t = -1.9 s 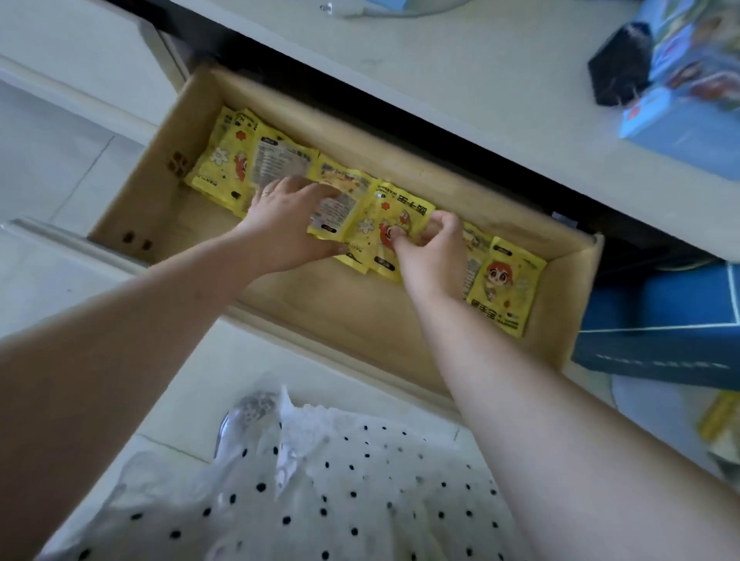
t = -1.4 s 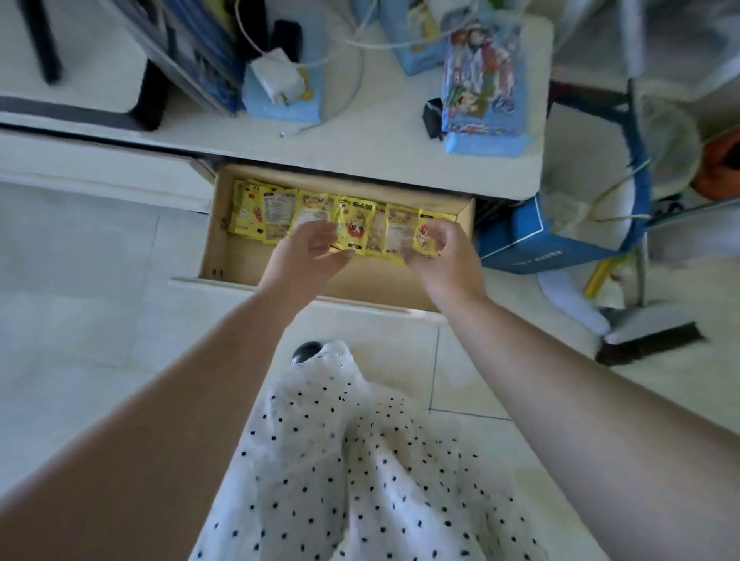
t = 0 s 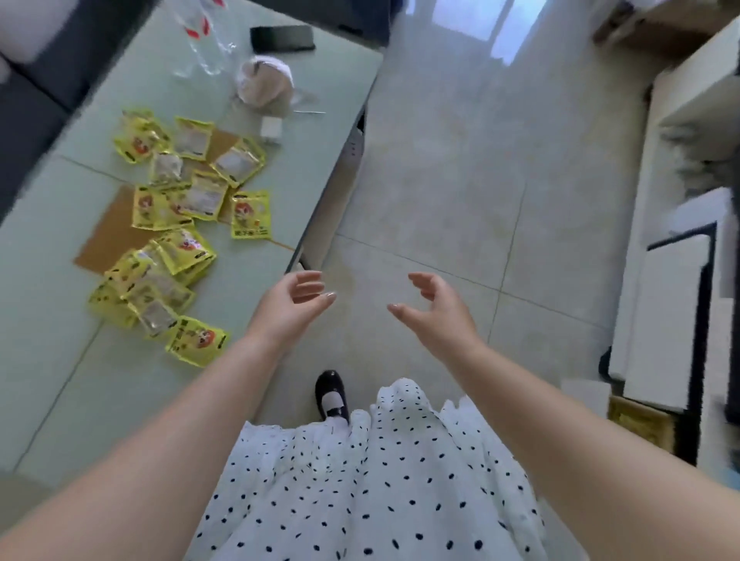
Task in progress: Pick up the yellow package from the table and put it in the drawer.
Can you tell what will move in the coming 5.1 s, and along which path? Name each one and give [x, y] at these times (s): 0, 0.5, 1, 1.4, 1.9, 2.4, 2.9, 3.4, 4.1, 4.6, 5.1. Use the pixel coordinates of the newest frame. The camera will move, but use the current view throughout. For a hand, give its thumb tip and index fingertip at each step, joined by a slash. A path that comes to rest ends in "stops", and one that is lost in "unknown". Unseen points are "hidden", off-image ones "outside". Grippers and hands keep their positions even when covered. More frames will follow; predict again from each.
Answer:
bunch of yellow hand warmer packets: [183, 248] [183, 248] [183, 248] [184, 243] [188, 241] [161, 242] [135, 198] [136, 208] [169, 247] [184, 239] [189, 241]
bunch of yellow hand warmer packets: [251, 215] [251, 215] [251, 215] [251, 217] [242, 213] [222, 210] [197, 206] [194, 211] [236, 178] [257, 179] [259, 186]
left hand: [333, 295]/[323, 276] [160, 279]/[149, 275] [183, 251]/[167, 258] [194, 243]/[156, 251] [192, 236]/[162, 250] [170, 244]/[145, 253] [146, 205]/[122, 209] [144, 216]/[124, 222] [173, 237]/[165, 255] [198, 236]/[189, 250] [197, 242]/[187, 251]
right hand: [386, 302]/[407, 273] [240, 242]/[248, 216] [260, 209]/[233, 212] [254, 217]/[229, 221] [238, 211]/[231, 207] [225, 199]/[211, 198] [191, 197]/[180, 206] [198, 200]/[184, 211] [232, 187]/[219, 152] [248, 181]/[244, 164] [254, 188]/[252, 168]

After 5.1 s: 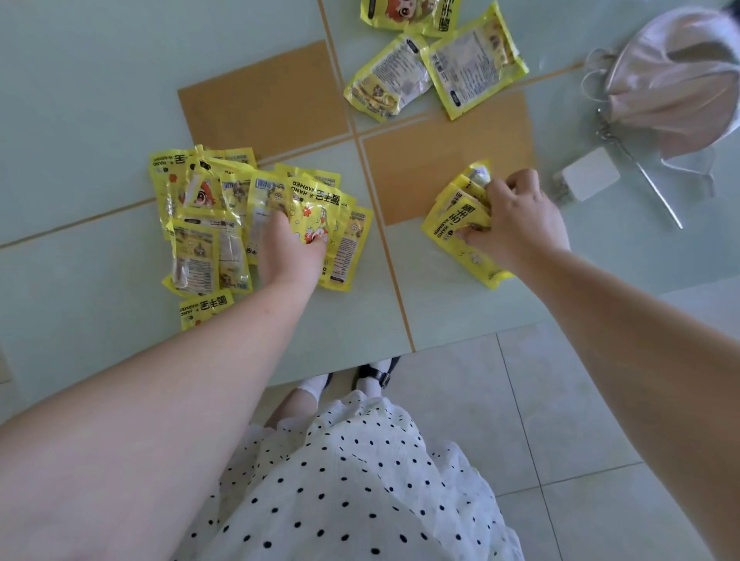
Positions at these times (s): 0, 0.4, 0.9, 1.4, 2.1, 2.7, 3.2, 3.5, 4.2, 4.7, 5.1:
bunch of yellow hand warmer packets: [314, 216] [340, 256] [423, 418] outside outside outside outside outside outside outside outside
bunch of yellow hand warmer packets: [468, 227] [465, 301] [501, 560] outside outside outside outside outside outside outside outside
left hand: [321, 228]/[300, 224] [355, 252]/[331, 238] [428, 428]/[429, 387] outside outside outside outside outside outside outside outside
right hand: [458, 230]/[490, 196] [469, 277]/[476, 272] [524, 524]/[526, 523] outside outside outside outside outside outside outside outside

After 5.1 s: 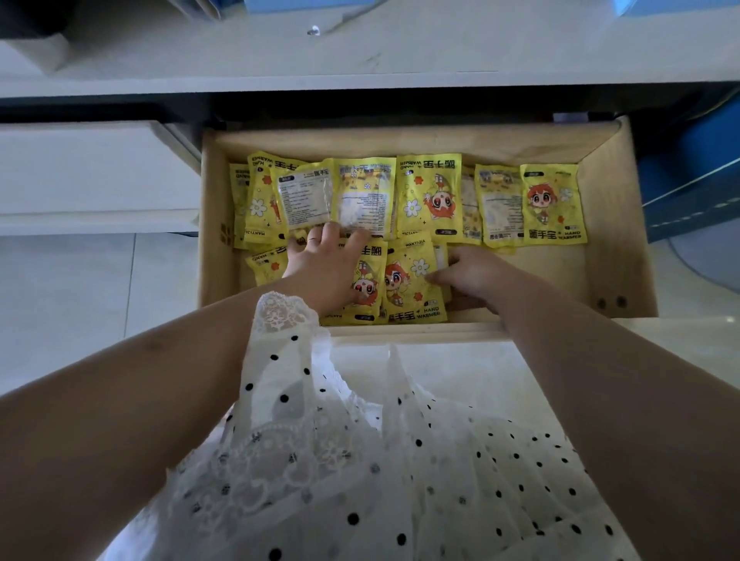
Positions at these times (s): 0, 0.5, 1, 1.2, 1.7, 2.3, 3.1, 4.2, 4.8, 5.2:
bunch of yellow hand warmer packets: [395, 281] [384, 270] stops
left hand: [365, 295]/[362, 228] [386, 255]/[368, 213] [440, 357]/[404, 275] unknown
right hand: [425, 276]/[428, 277] [464, 260]/[486, 248] [708, 394]/[678, 318] unknown

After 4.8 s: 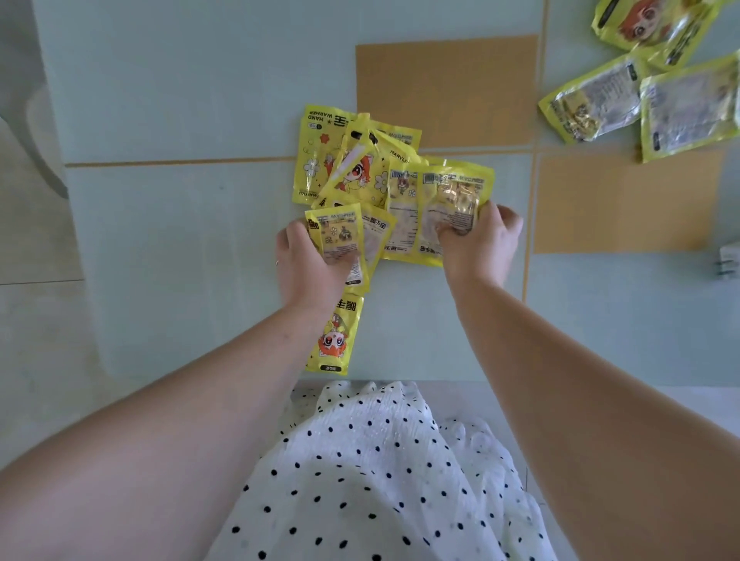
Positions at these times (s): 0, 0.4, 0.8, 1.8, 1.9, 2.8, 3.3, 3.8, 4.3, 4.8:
bunch of yellow hand warmer packets: [341, 245] [324, 241] [342, 197] [358, 234] [368, 250] outside outside outside outside outside
bunch of yellow hand warmer packets: [449, 208] [486, 217] [468, 227] [488, 273] [501, 303] outside outside outside outside outside
left hand: [357, 251]/[317, 234] [341, 242]/[311, 226] [359, 204]/[342, 188] [374, 243]/[359, 218] [384, 261]/[369, 234] outside outside outside outside outside
right hand: [443, 224]/[465, 221] [479, 224]/[514, 215] [446, 233]/[452, 231] [473, 270]/[483, 260] [486, 296]/[498, 286] outside outside outside outside outside

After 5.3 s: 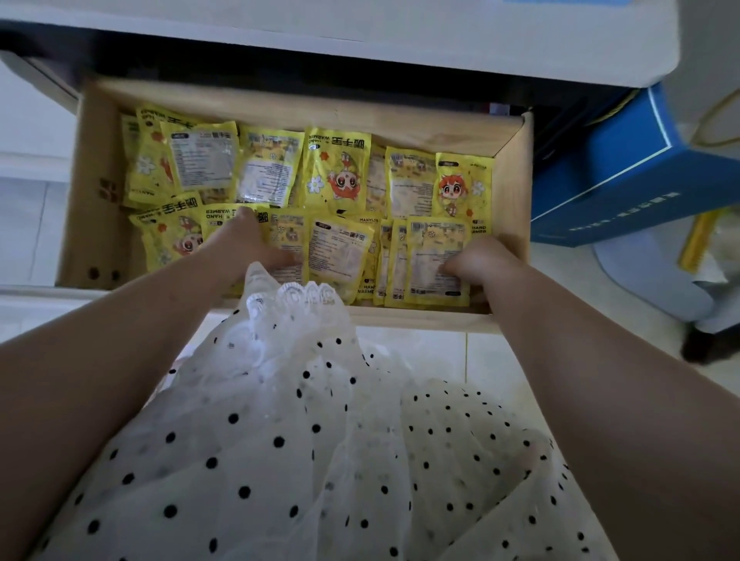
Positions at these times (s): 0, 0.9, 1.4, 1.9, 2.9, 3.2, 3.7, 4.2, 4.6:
bunch of yellow hand warmer packets: [431, 263] [417, 270] [418, 271] [408, 276] hidden hidden hidden hidden hidden
left hand: [299, 256]/[255, 241] [372, 259]/[383, 210] [347, 242]/[348, 196] [56, 329]/[85, 249] unknown
right hand: [441, 265]/[456, 257] [419, 268]/[406, 237] [420, 248]/[413, 219] [361, 291]/[389, 181] unknown

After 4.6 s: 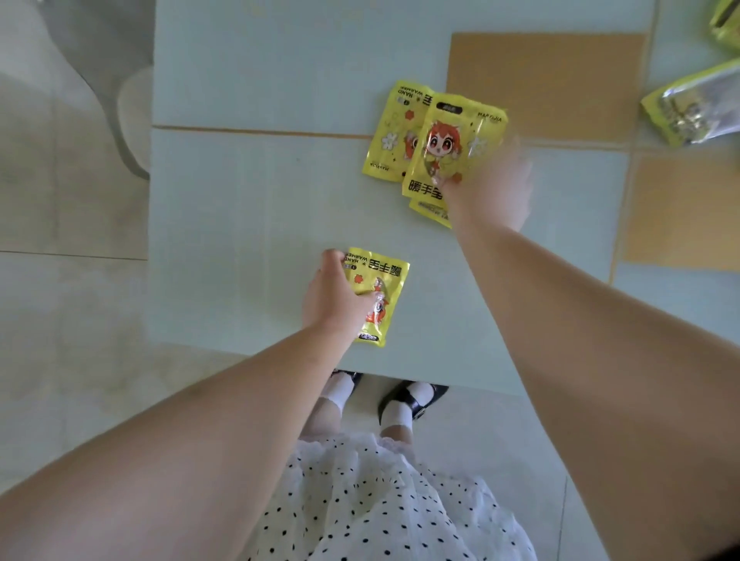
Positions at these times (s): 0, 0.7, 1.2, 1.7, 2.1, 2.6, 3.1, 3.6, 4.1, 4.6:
bunch of yellow hand warmer packets: [372, 295] [392, 139] [387, 148] [388, 147] [404, 135] [647, 120] [732, 102] [628, 185] [591, 385] outside
bunch of yellow hand warmer packets: [453, 153] [475, 167] [468, 164] [485, 185] [524, 198] outside outside outside [706, 545] outside
left hand: [377, 287]/[344, 256] [402, 133]/[380, 126] [403, 138]/[378, 134] [400, 136]/[373, 139] [419, 129]/[398, 122] [688, 100]/[617, 92] outside/[703, 87] [660, 175]/[603, 172] [624, 397]/[590, 358] outside
right hand: [438, 174]/[514, 135] [462, 181]/[464, 187] [459, 176]/[470, 179] [480, 195]/[489, 195] [524, 201]/[531, 199] outside outside outside [691, 546]/[712, 547] outside

